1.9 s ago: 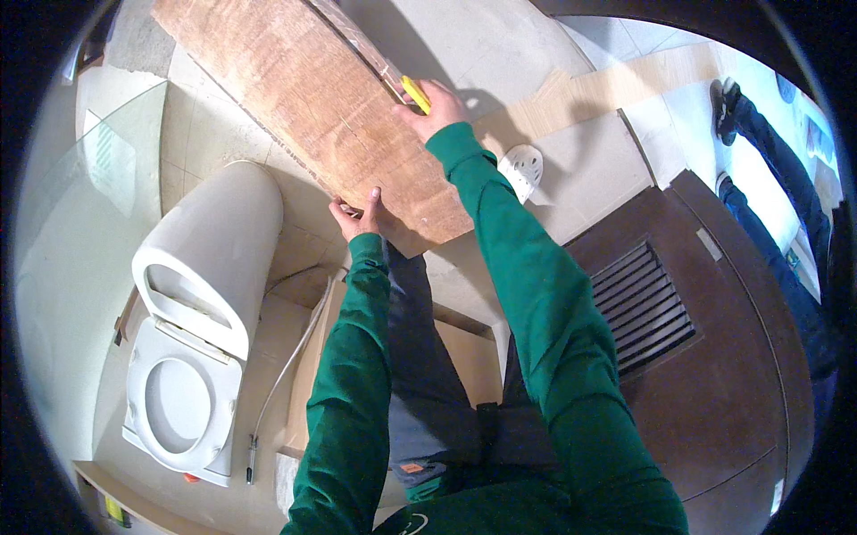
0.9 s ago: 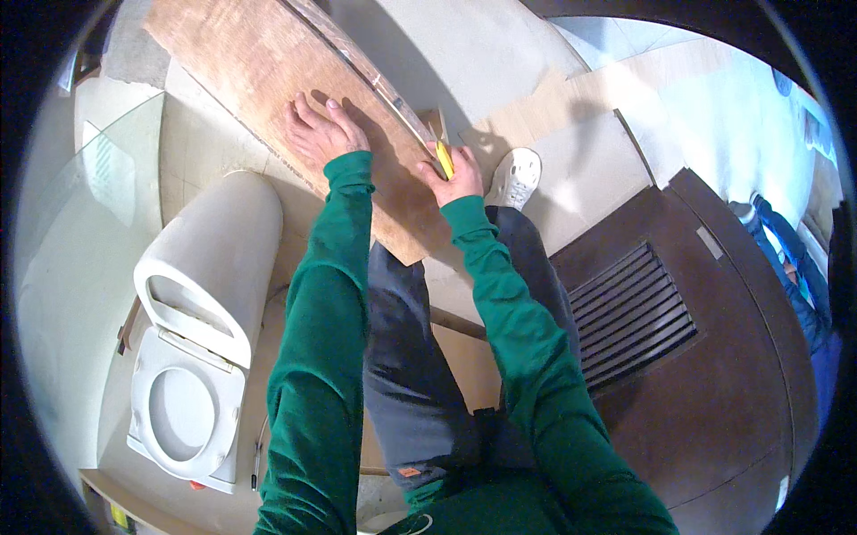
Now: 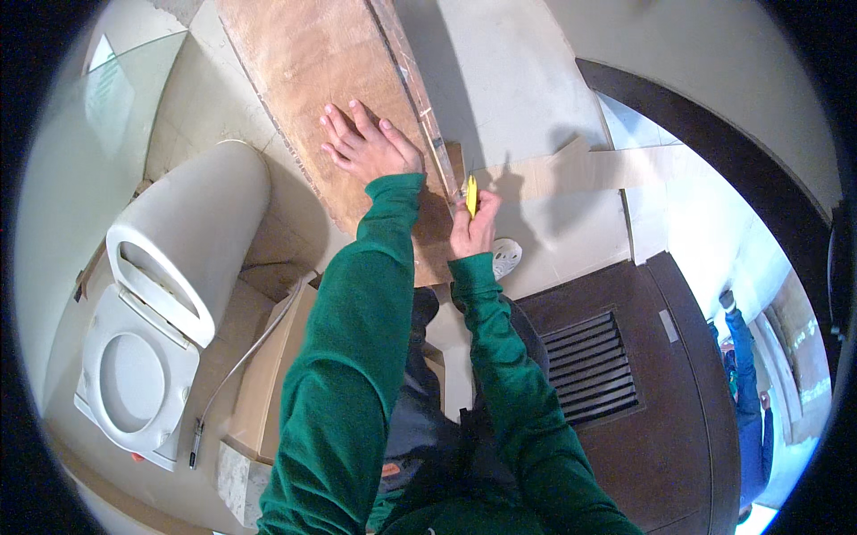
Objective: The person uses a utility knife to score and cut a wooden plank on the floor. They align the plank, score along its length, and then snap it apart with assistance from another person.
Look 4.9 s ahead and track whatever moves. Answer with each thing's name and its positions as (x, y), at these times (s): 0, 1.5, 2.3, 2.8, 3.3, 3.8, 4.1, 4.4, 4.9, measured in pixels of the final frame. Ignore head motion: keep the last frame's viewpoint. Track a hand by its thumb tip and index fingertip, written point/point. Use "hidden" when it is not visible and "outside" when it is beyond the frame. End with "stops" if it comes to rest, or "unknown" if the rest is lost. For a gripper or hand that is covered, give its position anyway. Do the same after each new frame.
yellow utility knife: (471, 195) (438, 174) (459, 230) (453, 191) (431, 151) (439, 177) (452, 216) (463, 240) (445, 164)
right hand: (457, 203)/(474, 192) (437, 190)/(445, 178) (460, 244)/(468, 237) (450, 204)/(461, 197) (427, 165)/(439, 157) (436, 191)/(447, 182) (453, 229)/(460, 220) (463, 253)/(471, 248) (443, 177)/(454, 174)

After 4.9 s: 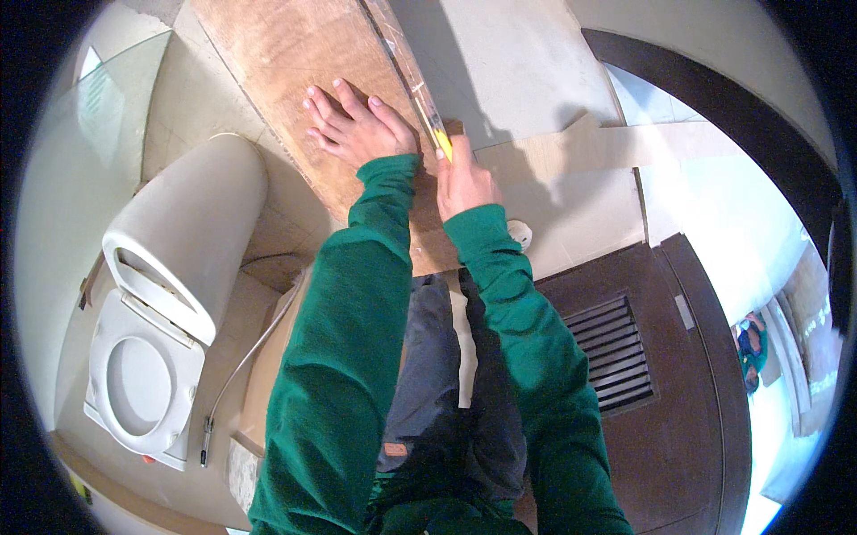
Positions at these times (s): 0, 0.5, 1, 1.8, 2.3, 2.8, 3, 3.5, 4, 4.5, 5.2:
yellow utility knife: (443, 143) (426, 131) (429, 141) (459, 207) (456, 130) (429, 101) (433, 97) (448, 93) (483, 134) (522, 465) (708, 366)
long plywood plank: (321, 78) (321, 78) (321, 78) (321, 78) (321, 78) (321, 78) (349, 118) (300, 78) (292, 84) stops
small pale laminate strip: hidden hidden hidden hidden hidden hidden hidden (419, 103) (467, 130) (461, 464) (742, 383)
right hand: (441, 158)/(453, 154) (425, 146)/(437, 141) (431, 161)/(441, 150) (453, 215)/(465, 206) (434, 142)/(454, 124) (429, 111)/(421, 81) (433, 110)/(438, 85) (431, 103)/(452, 101) (466, 140)/(481, 137) (494, 480)/(500, 459) (711, 367)/(704, 359)

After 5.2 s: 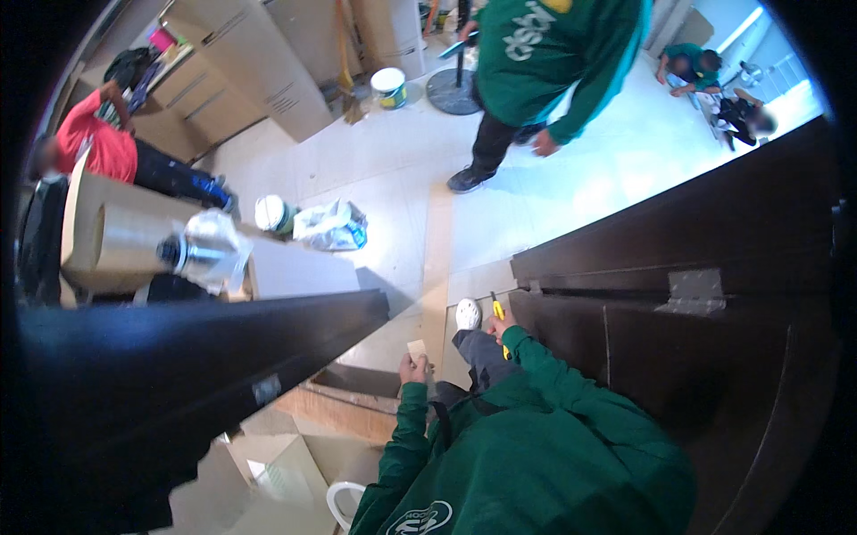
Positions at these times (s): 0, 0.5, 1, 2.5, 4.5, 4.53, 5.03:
yellow utility knife: (499, 313) (504, 277) (521, 210) (445, 192) (398, 416) (393, 433) (393, 475)
small pale laminate strip: (416, 352) (401, 254) (416, 191) (557, 169) hidden hidden (394, 483)
left hand: (423, 356)/(420, 356) (406, 255)/(401, 258) (425, 188)/(411, 190) (554, 159)/(560, 173) (397, 476)/(401, 471) (392, 472)/(396, 468) (401, 484)/(398, 472)
right hand: (489, 318)/(494, 317) (494, 279)/(500, 281) (516, 205)/(522, 212) (455, 182)/(445, 183) (398, 418)/(394, 409) (388, 436)/(384, 428) (383, 474)/(379, 456)

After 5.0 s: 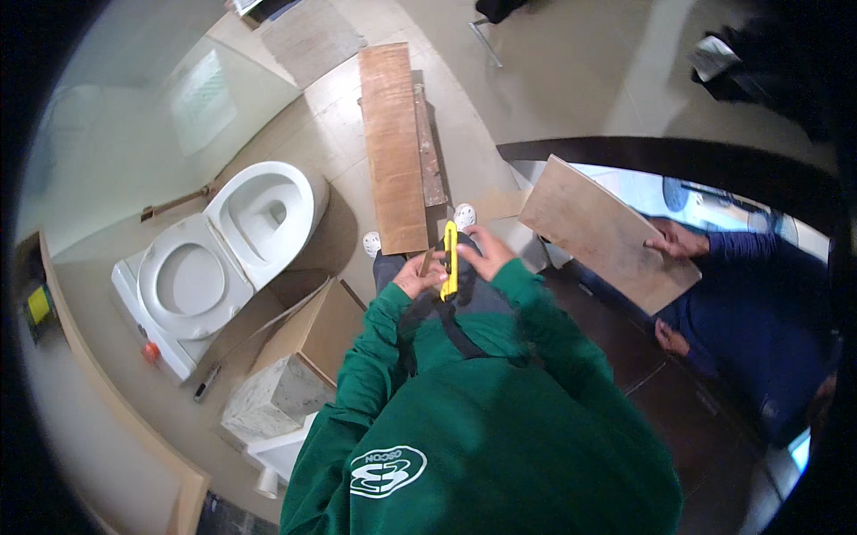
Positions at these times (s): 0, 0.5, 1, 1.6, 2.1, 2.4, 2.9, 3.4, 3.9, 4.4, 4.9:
yellow utility knife: (450, 259) (395, 241) (372, 233) (368, 233) (350, 230) (359, 232) (380, 250) (379, 228) (445, 178) (457, 177) (476, 183)
small pale laminate strip: (426, 263) hidden hidden hidden hidden hidden hidden hidden (413, 205) (428, 187) (437, 194)
short plywood board: (609, 233) (539, 196) (462, 173) (472, 183) (434, 168) (429, 153) stops
left hand: (445, 277)/(443, 261) (408, 251)/(403, 244) (378, 233)/(371, 245) (375, 228)/(369, 232) (361, 228)/(356, 232) (369, 228)/(366, 234) (388, 247)/(382, 249) (383, 220)/(382, 219) (397, 186)/(415, 186) (425, 187)/(423, 184) (423, 207)/(419, 205)
right hand: (459, 249)/(468, 231) (522, 155)/(543, 148) (453, 135)/(475, 138) (498, 146)/(500, 150) (436, 137)/(444, 145) (438, 151)/(441, 159) (423, 177)/(425, 182) (417, 202)/(423, 189) (430, 190)/(438, 186) (437, 195)/(450, 193) (451, 193)/(459, 190)

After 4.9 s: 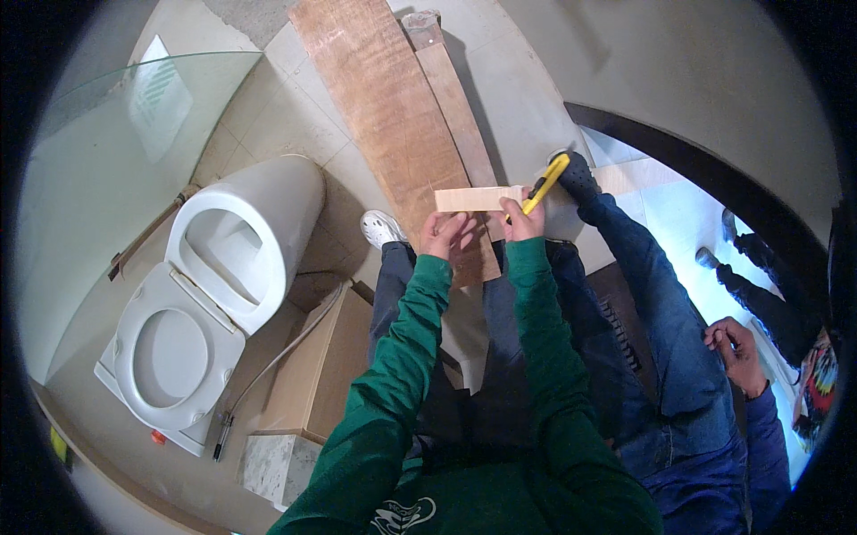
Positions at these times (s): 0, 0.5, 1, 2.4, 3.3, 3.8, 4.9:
yellow utility knife: (545, 183) (496, 176) (505, 162) (476, 203) (473, 299) (460, 305) (437, 295)
long plywood plank: (391, 123) (394, 124) (351, 168) (333, 134) (312, 161) stops
small pale laminate strip: (478, 199) (467, 229) (466, 222) (416, 172) hidden hidden (417, 356)
left hand: (455, 220)/(450, 214) (397, 169)/(376, 174) (403, 207)/(394, 201) (351, 151)/(372, 152) (393, 202)/(381, 188) (390, 208)/(385, 200) (384, 261)/(392, 259)
right hand: (502, 200)/(515, 195) (472, 203)/(485, 183) (472, 192)/(491, 173) (445, 228)/(460, 208) (438, 329)/(462, 314) (431, 341)/(449, 319) (410, 330)/(428, 313)

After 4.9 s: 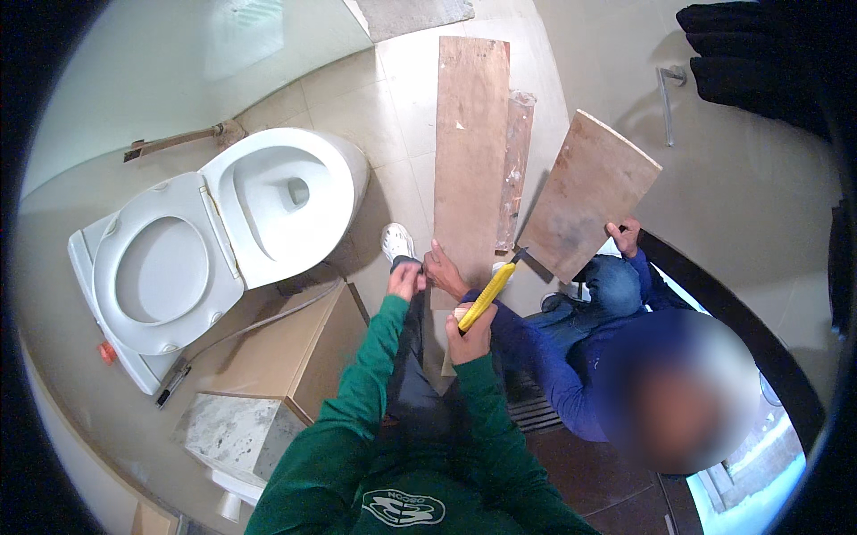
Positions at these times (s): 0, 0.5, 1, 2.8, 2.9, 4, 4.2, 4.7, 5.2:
yellow utility knife: (486, 296) (481, 253) (510, 313) (400, 191) (399, 193) (395, 227) stops
small pale laminate strip: (453, 341) (450, 316) (464, 214) hidden hidden (524, 189) (519, 193) (497, 188) (495, 183)
short plywood board: (587, 195) (587, 195) (587, 195) (479, 187) (476, 187) (456, 187) stops
left hand: (414, 267)/(419, 267) (448, 306)/(451, 292) (458, 209)/(454, 202) (426, 193)/(421, 194) (418, 195)/(407, 196) (409, 220)/(399, 234) stops
right hand: (453, 319)/(473, 308) (451, 276)/(475, 260) (490, 324)/(502, 325) (488, 225)/(495, 212) (504, 218)/(513, 206) (530, 207)/(539, 199) (520, 217)/(527, 210) (494, 210)/(500, 203) (491, 208)/(497, 199)

